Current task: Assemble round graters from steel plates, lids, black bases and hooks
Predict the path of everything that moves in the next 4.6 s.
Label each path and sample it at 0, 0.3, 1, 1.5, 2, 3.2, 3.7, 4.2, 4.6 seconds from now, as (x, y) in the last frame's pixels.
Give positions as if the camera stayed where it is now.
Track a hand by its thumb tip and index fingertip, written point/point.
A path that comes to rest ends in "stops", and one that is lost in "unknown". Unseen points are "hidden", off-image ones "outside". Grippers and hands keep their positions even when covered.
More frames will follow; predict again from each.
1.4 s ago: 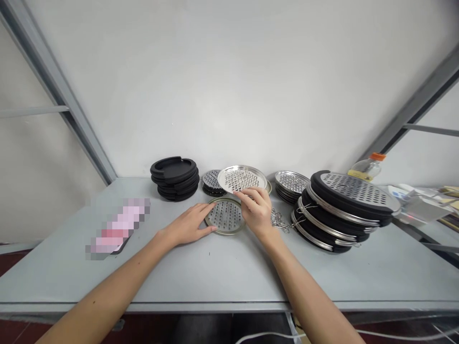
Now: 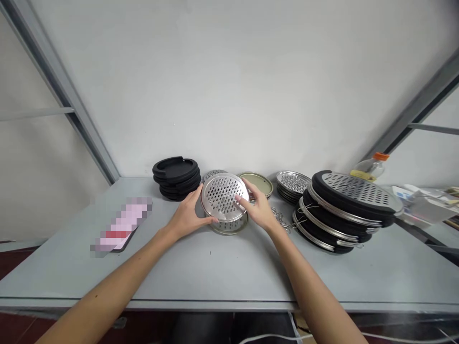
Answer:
perforated steel grater plate: (224, 197) (224, 198) (224, 203) (225, 210) (223, 213) stops
left hand: (217, 220)/(203, 182) (216, 217)/(206, 185) (216, 221)/(209, 191) (220, 227)/(216, 201) (216, 236)/(211, 210) (219, 238)/(212, 194) (218, 239)/(214, 194) (218, 238)/(216, 195) (217, 239)/(220, 200)
right hand: (236, 196)/(241, 178) (232, 221)/(239, 180) (232, 224)/(234, 190) (235, 229)/(235, 203) (232, 233)/(231, 206) (234, 236)/(234, 209) stops

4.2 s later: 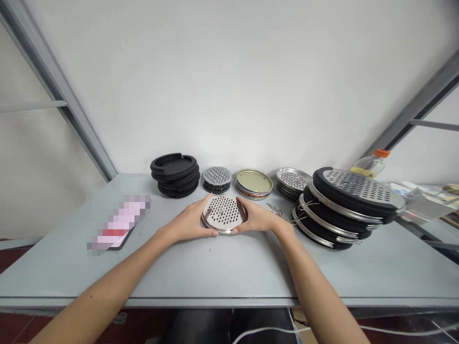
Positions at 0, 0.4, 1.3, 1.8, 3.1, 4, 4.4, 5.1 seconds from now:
perforated steel grater plate: (223, 212) (222, 212) (223, 213) (223, 213) (221, 200) (222, 195) (223, 192) (223, 196)
round tin lid with printed underside and spiked insert: hidden hidden hidden hidden (221, 208) (220, 192) (223, 196) (223, 200)
left hand: (218, 236)/(215, 193) (216, 236)/(220, 197) (216, 238)/(215, 202) (216, 237)/(214, 202) (217, 214)/(220, 203) (200, 190)/(206, 186) (211, 204)/(207, 180) (210, 205)/(214, 194)
right hand: (234, 234)/(233, 206) (234, 234)/(233, 206) (235, 235)/(232, 203) (235, 236)/(232, 205) (234, 207)/(229, 195) (232, 197)/(229, 197) (235, 201)/(230, 192) (229, 203)/(233, 182)

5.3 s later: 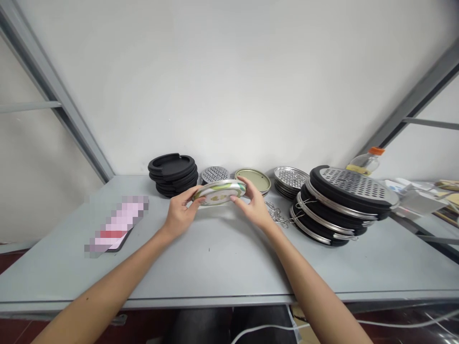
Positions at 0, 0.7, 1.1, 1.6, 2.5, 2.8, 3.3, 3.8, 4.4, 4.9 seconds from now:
perforated steel grater plate: (219, 183) (219, 190) (219, 200) (216, 178) (217, 201) (219, 197) hidden hidden hidden (212, 185)
round tin lid with printed underside and spiked insert: (219, 194) (219, 195) (219, 205) (215, 191) (217, 205) (219, 201) (216, 192) (216, 204) (207, 190) (212, 193)
left hand: (204, 197)/(206, 188) (208, 199)/(203, 181) (211, 207)/(215, 194) (200, 191)/(199, 183) (214, 211)/(215, 198) (211, 205)/(214, 196) (196, 186)/(200, 183) (203, 195)/(207, 194) (188, 179)/(195, 177) (198, 190)/(199, 181)
right hand: (232, 196)/(237, 177) (231, 201)/(227, 192) (226, 207)/(218, 198) (229, 197)/(235, 179) (228, 206)/(220, 199) (226, 205)/(227, 186) (230, 197)/(224, 194) (231, 201)/(227, 202) (229, 201)/(222, 200) (232, 198)/(228, 191)

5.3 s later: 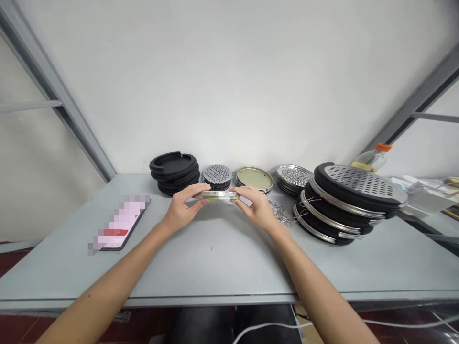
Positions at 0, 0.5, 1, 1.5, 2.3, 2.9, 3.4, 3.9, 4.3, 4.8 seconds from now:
perforated steel grater plate: (216, 193) (217, 195) (218, 203) (219, 207) (221, 210) stops
left hand: (207, 201)/(210, 188) (210, 201)/(211, 190) (214, 216)/(207, 187) (217, 228)/(208, 186) (218, 232)/(215, 190) (216, 236)/(215, 195) (216, 238)/(217, 202) (217, 234)/(215, 199) (219, 226)/(216, 198) (218, 216)/(215, 198)
right hand: (234, 200)/(229, 192) (234, 202)/(230, 194) (230, 217)/(225, 209) (225, 224)/(222, 216) (232, 204)/(229, 194) (228, 207)/(227, 194) (226, 210)/(226, 199) (226, 210)/(226, 196) (224, 208)/(222, 195) (221, 211)/(221, 196)

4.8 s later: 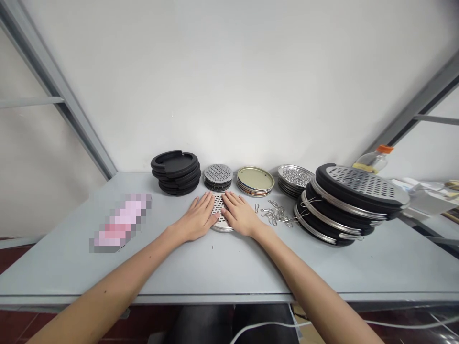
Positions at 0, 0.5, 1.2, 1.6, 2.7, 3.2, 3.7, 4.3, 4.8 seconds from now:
round black plastic base: (174, 161) (174, 161) (174, 161) (176, 163) (167, 164) (167, 166) (168, 162) (167, 163) (149, 158)
left hand: (219, 215)/(217, 197) (221, 214)/(216, 196) (210, 203)/(214, 192) (162, 165)/(167, 157) (151, 175)/(157, 168) (162, 184)/(164, 172) (161, 178)/(162, 168) (160, 178)/(162, 171) (146, 170)/(149, 164)

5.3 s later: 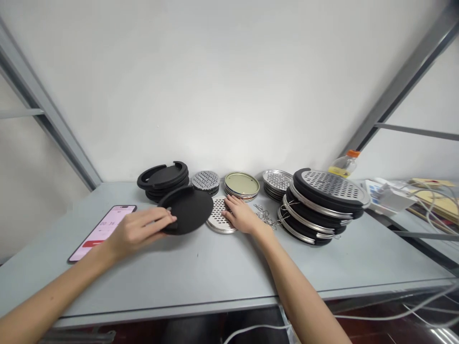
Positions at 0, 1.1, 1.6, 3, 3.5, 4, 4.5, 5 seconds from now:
perforated steel grater plate: (223, 214) (220, 210) (214, 210) (208, 215) stops
round black plastic base: (185, 209) (182, 221) (184, 225) (193, 227) (199, 225) (193, 222) (197, 226) (200, 227)
left hand: (163, 230)/(176, 220) (185, 230)/(191, 208) (188, 221)/(189, 196) (198, 227)/(197, 197) (203, 227)/(202, 196) (191, 240)/(196, 197) (195, 241)/(199, 198) (188, 240)/(197, 204)
right hand: (222, 211)/(223, 202) (217, 228)/(213, 210) (212, 224)/(208, 216) (213, 215)/(216, 206) (210, 215)/(215, 208) (215, 231)/(212, 202) (212, 238)/(208, 204) (222, 236)/(217, 202)

